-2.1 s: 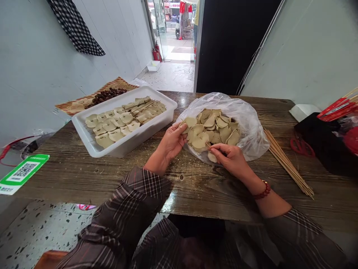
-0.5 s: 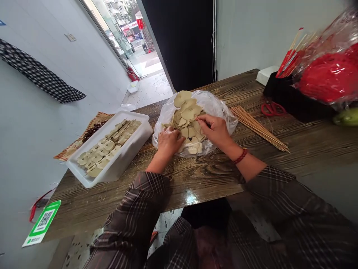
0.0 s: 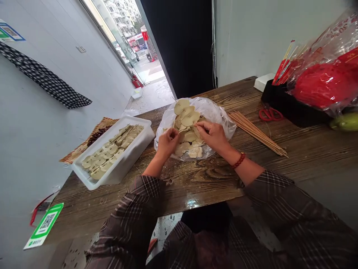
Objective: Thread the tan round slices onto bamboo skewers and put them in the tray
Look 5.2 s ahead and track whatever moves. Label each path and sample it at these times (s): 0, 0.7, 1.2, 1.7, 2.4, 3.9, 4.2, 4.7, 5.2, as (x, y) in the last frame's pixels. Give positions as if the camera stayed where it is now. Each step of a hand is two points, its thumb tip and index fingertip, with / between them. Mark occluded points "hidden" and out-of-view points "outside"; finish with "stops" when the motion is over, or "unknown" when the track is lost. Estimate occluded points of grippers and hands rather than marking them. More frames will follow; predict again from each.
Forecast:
bamboo skewer with tan slices: (189, 117) (179, 143) (179, 147) (179, 146) (177, 146) (177, 145) (176, 145) (177, 144) (172, 143)
tan round slice: (182, 106) (168, 139) (170, 143) (170, 142) (169, 142) (168, 141) stops
tan round slice: (175, 132) (155, 139) (151, 137) (153, 138) (154, 139) (156, 139) (157, 138) (159, 138) (156, 138)
left hand: (181, 136)/(178, 138) (153, 137)/(156, 137) (152, 139)/(151, 135) (154, 139)/(153, 139) (153, 140)/(154, 138) (154, 140)/(153, 140) (156, 139)/(155, 141) (157, 139)/(156, 140) (155, 140)/(157, 142)
right hand: (198, 128)/(193, 127) (191, 149)/(190, 150) (192, 152)/(190, 153) (190, 151)/(189, 153) (190, 152)/(188, 153) (189, 152)/(187, 152) stops

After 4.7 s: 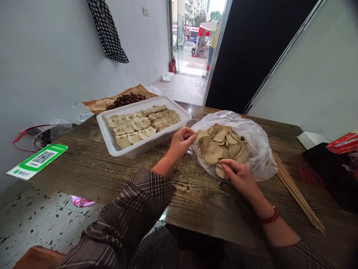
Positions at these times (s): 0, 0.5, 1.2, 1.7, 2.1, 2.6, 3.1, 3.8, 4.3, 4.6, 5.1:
bamboo skewer with tan slices: (211, 151) (211, 148) (207, 150) (207, 150) (206, 149) (209, 147) (209, 147) (189, 110) (202, 117) (203, 115) (175, 99)
tan round slice: (205, 143) (206, 141) (204, 142) (203, 142) (203, 142) hidden hidden (187, 104) (204, 110) (206, 109) (183, 92)
tan round slice: (200, 136) (199, 134) (197, 134) (197, 134) (198, 134) (199, 137) (197, 138) (181, 96) (203, 101) (210, 97) (193, 86)
left hand: (199, 136)/(195, 136) (200, 137)/(196, 138) (199, 136)/(203, 133) (200, 134)/(203, 131) (201, 135)/(204, 132) (202, 140)/(205, 138) (198, 138)/(202, 138) (200, 138)/(203, 140) (206, 150)/(207, 153) (195, 150)/(197, 152) (152, 125)/(152, 128)
right hand: (222, 165)/(217, 164) (223, 164)/(218, 164) (219, 167)/(214, 165) (219, 166)/(215, 167) (218, 166)/(214, 166) (225, 164)/(222, 162) (229, 162)/(227, 159) (201, 134)/(204, 132) (199, 137)/(201, 138) (191, 142)/(195, 139) (218, 182)/(213, 176)

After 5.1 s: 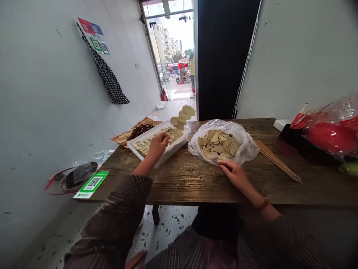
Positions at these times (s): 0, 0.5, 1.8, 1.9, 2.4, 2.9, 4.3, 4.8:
bamboo skewer with tan slices: (181, 120) (167, 136) (171, 131) (172, 132) hidden hidden hidden hidden
bamboo skewer: hidden hidden hidden hidden hidden (260, 149) (238, 131) (252, 131)
left hand: (170, 138)/(170, 140) (161, 143)/(163, 145) (174, 131)/(169, 129) (176, 127)/(171, 124) (215, 147)/(215, 143) (213, 142)/(214, 142) (211, 147)/(212, 146) (235, 148)/(231, 149)
right hand: (220, 165)/(217, 163) (228, 169)/(224, 168) (229, 166)/(224, 165) (232, 165)/(227, 164) (264, 150)/(263, 148) (266, 152)/(263, 153) (238, 131)/(238, 133) (251, 128)/(250, 129)

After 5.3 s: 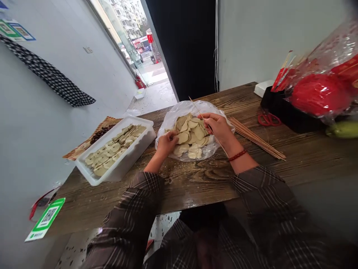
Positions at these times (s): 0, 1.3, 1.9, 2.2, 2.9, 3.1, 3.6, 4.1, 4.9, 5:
bamboo skewer: (207, 126) (194, 138) (181, 146) stops
tan round slice: (182, 137) (176, 138) (162, 136) (164, 136) (163, 136) (163, 136) (164, 136) stops
left hand: (178, 138)/(177, 136) (171, 138)/(174, 141) (162, 139)/(162, 135) (162, 137)/(162, 135) (162, 138)/(162, 135) (162, 138)/(162, 135) (163, 138)/(164, 137) stops
right hand: (204, 122)/(198, 119) (192, 138)/(187, 136) (183, 150)/(177, 147) stops

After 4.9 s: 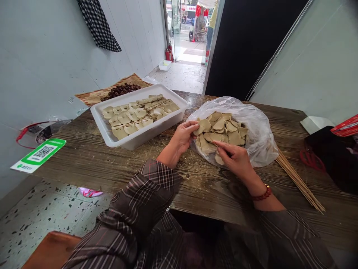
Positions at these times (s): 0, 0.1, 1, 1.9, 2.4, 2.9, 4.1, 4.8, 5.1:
bamboo skewer: (216, 143) (216, 144) (217, 143) (219, 145) (225, 144) (240, 139) (223, 144) (219, 146) (219, 146)
tan round slice: (203, 126) (203, 126) (206, 127) (211, 132) (220, 135) (235, 126) (217, 139) (213, 142) (213, 141)
left hand: (202, 126)/(199, 125) (203, 127)/(200, 126) (205, 129)/(201, 129) (212, 127)/(207, 136) (217, 134)/(214, 140) (211, 138)/(212, 132) (199, 123)/(196, 121) stops
right hand: (218, 150)/(211, 142) (218, 150)/(211, 142) (219, 148)/(212, 143) (218, 146)/(214, 148) (222, 142)/(220, 146) (238, 134)/(234, 136) (223, 145)/(219, 148) (219, 149)/(216, 152) (219, 149)/(216, 151)

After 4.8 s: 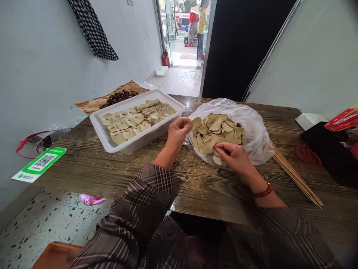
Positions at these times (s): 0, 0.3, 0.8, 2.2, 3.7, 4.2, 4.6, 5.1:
bamboo skewer: (216, 146) (216, 146) (216, 146) (215, 146) (214, 146) (215, 145) (220, 144) (234, 136)
tan round slice: (210, 143) (210, 143) (211, 142) (210, 143) (207, 139) (209, 139) (213, 139) (228, 128)
tan round slice: (195, 123) (196, 125) (200, 127) (199, 127) (201, 126) (204, 128) (209, 129) (225, 119)
left hand: (194, 124)/(192, 124) (194, 125)/(193, 124) (200, 128)/(198, 128) (197, 128)/(193, 127) (204, 129)/(203, 126) (207, 130)/(205, 129) (211, 131)/(210, 129) (208, 142)/(208, 138)
right hand: (216, 149)/(214, 153) (216, 150)/(213, 152) (216, 148)/(213, 151) (216, 149)/(213, 150) (214, 147)/(210, 149) (215, 146)/(212, 150) (219, 144)/(217, 148) (231, 136)/(228, 139)

